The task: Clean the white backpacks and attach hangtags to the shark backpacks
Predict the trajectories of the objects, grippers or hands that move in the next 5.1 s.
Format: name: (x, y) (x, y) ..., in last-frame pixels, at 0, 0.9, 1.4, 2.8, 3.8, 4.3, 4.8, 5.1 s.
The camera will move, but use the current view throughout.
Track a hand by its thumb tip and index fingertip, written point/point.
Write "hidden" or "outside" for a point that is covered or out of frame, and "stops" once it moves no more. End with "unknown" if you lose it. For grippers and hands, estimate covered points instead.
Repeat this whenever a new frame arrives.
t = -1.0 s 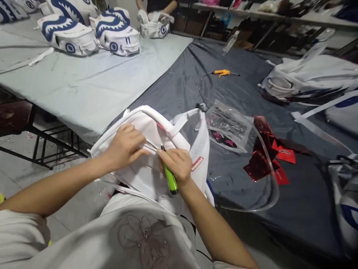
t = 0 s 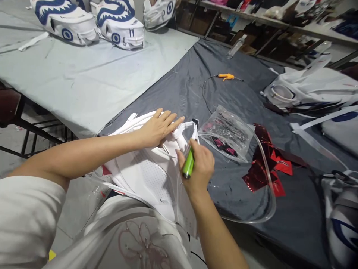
green pen-shaped tool: (189, 162) (189, 154) (178, 156) (170, 157) (161, 155) (157, 152) (160, 151) (163, 153)
white shark backpack: (151, 170) (151, 166) (152, 169) (148, 168) (143, 172) (147, 168) (152, 173) (154, 176)
left hand: (164, 140)/(183, 118) (162, 140)/(178, 113) (161, 138)/(175, 115) (162, 133)/(174, 116) (143, 136)/(165, 107) (145, 129)/(160, 112) (147, 132)/(160, 110) (145, 132)/(157, 108)
right hand: (177, 151)/(185, 139) (179, 148)/(184, 136) (171, 157)/(166, 151) (170, 158)/(161, 153) (161, 157)/(155, 150) (151, 151)/(149, 144) (157, 151)/(152, 145) (159, 152)/(155, 145)

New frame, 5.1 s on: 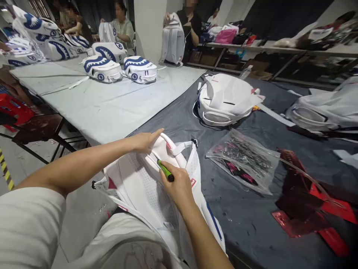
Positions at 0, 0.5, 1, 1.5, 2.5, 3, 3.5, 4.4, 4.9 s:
green pen-shaped tool: (166, 171) (161, 164) (158, 162) (159, 163) (166, 167) (235, 171) (225, 167) (217, 183) (205, 205)
white shark backpack: (157, 194) (155, 188) (149, 184) (149, 186) hidden hidden (162, 179) (155, 183) (148, 188)
right hand: (161, 170)/(158, 163) (157, 162)/(157, 156) (155, 163)/(153, 156) (155, 162)/(155, 157) (163, 165)/(165, 165) (237, 174)/(241, 169) (231, 169)/(233, 166) unknown

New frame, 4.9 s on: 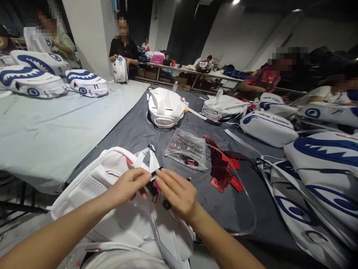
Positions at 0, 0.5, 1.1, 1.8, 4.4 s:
green pen-shaped tool: (166, 203) (162, 195) (122, 178) (118, 179) (102, 165)
black and pink hangtag: (154, 185) (143, 188) (113, 176) hidden hidden
left hand: (149, 176)/(148, 181) (139, 188)/(139, 188) (108, 180)/(100, 155) (107, 181)/(105, 158) unknown
right hand: (166, 187)/(155, 180) (147, 191)/(148, 197) (125, 181)/(120, 178) (119, 181)/(121, 182) (99, 170)/(101, 172)

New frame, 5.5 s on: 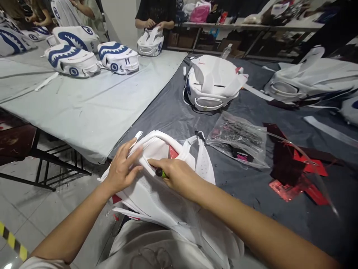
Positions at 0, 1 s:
green pen-shaped tool: (161, 173) (145, 158)
left hand: (139, 165)/(142, 147) (134, 165)/(142, 165)
right hand: (163, 176)/(149, 167) (143, 161)/(141, 162)

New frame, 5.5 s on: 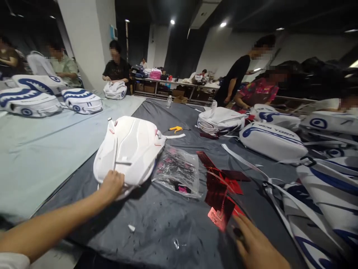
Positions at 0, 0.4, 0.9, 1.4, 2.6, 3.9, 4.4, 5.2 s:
green pen-shaped tool: (239, 235) (119, 208) (99, 205) (125, 188) (138, 259) (139, 254) (136, 256) outside
white shark backpack: (129, 153) (98, 243) (97, 234) (95, 230) (105, 230) (108, 224) (104, 223) (88, 223)
left hand: (124, 185)/(120, 183) outside outside outside (136, 194)/(129, 184) (74, 186)/(75, 179) (9, 199)/(8, 195) (108, 221)/(105, 226)
right hand: (228, 228)/(220, 211) (125, 204)/(114, 195) (104, 210)/(104, 209) (126, 193)/(121, 185) (142, 263)/(137, 263) (133, 251)/(137, 258) (133, 253)/(135, 256) (125, 265)/outside

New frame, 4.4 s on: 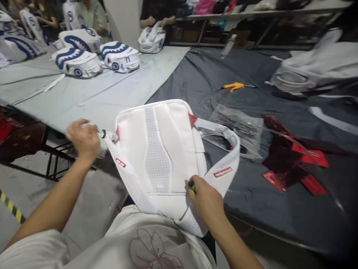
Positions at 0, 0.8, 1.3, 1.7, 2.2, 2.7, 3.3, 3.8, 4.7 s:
green pen-shaped tool: (192, 185) (191, 191) (213, 163) (212, 166) (207, 162) (207, 158) (204, 154) (200, 155) (200, 160)
white shark backpack: (161, 161) (156, 154) (153, 151) (150, 150) (149, 149) (151, 151) (150, 152) (148, 154) (149, 159)
left hand: (103, 128)/(101, 126) (179, 153)/(176, 157) (180, 153)/(178, 154) (179, 153)/(179, 153) (178, 153)/(177, 156) (177, 153)/(177, 156) (177, 153)/(177, 155) (178, 153)/(178, 154) (167, 138)/(164, 136)
right hand: (189, 183)/(191, 185) (185, 187)/(186, 190) (202, 164)/(205, 152) (198, 155)/(198, 155) (191, 152)/(191, 155) (190, 150)/(190, 154) (188, 148)/(188, 152) (188, 148)/(188, 152) (189, 157)/(186, 156)

